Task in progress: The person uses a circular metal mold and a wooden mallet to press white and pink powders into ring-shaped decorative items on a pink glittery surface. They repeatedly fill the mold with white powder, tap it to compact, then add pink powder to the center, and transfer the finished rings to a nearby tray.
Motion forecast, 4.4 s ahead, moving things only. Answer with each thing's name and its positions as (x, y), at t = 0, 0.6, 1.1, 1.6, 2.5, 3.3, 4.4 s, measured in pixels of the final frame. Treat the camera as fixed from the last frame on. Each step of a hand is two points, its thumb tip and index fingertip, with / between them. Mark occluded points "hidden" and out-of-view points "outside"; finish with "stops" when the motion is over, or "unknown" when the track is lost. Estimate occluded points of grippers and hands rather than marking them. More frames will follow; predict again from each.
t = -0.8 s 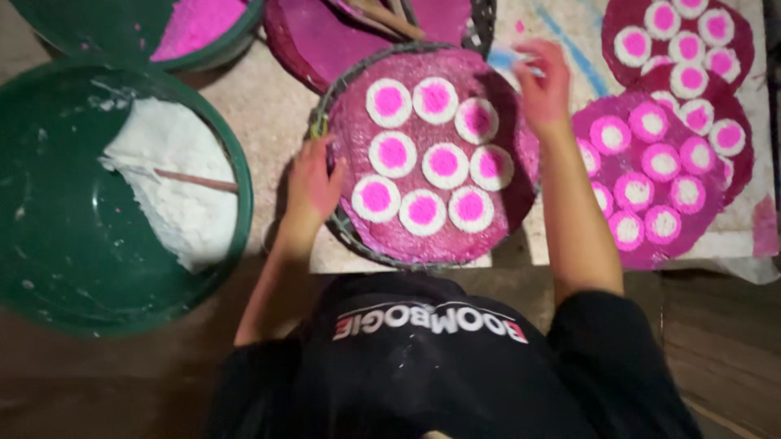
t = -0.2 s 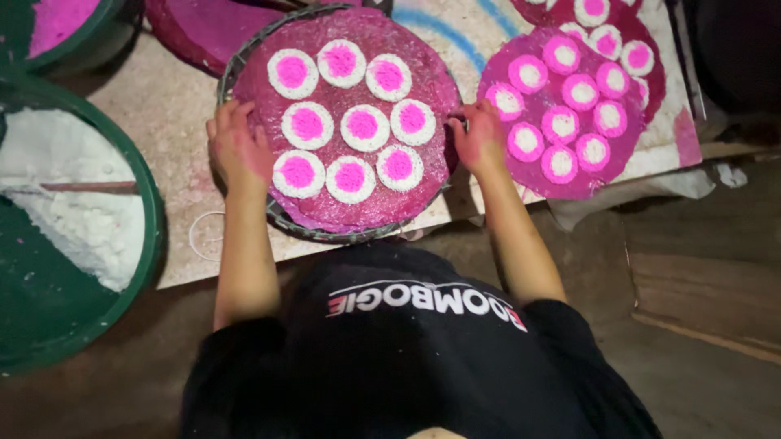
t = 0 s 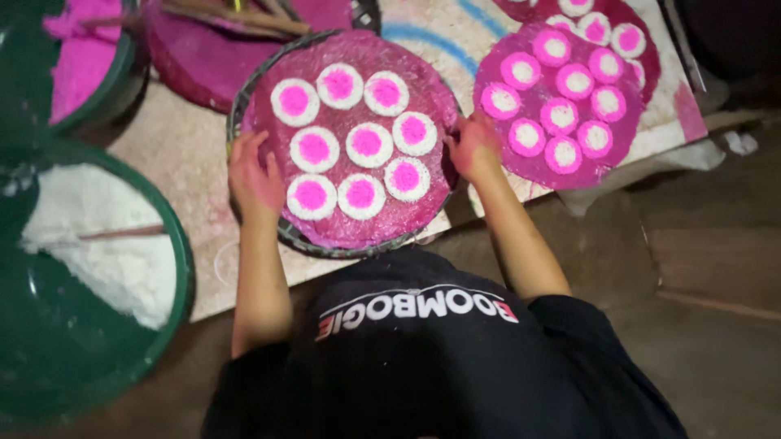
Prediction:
dark pink mesh sheet with nine white-rimmed rounds: (354, 141) (382, 133) (519, 33) (484, 39) stops
white ring mold: (237, 265) (237, 265) (237, 265) (237, 265) (248, 252) (309, 207) (309, 207)
wooden hand press: (234, 15) (234, 15) (234, 15) (234, 15) (234, 15) (234, 15) outside
empty pink mesh sheet: hidden (388, 133) (388, 133) (388, 133) (360, 148) (336, 164) (336, 164)
left hand: (271, 156)/(266, 134) (308, 107)/(308, 70) (445, 14)/outside (378, 78)/(366, 54) (277, 263)/(269, 259) (261, 271)/(240, 253) (276, 256)/(221, 236)
right hand: (447, 138)/(455, 130) (478, 95)/(481, 94) outside (622, 39)/(625, 28) (449, 97)/(447, 91) (325, 109)/(325, 104) (244, 37)/(250, 19)

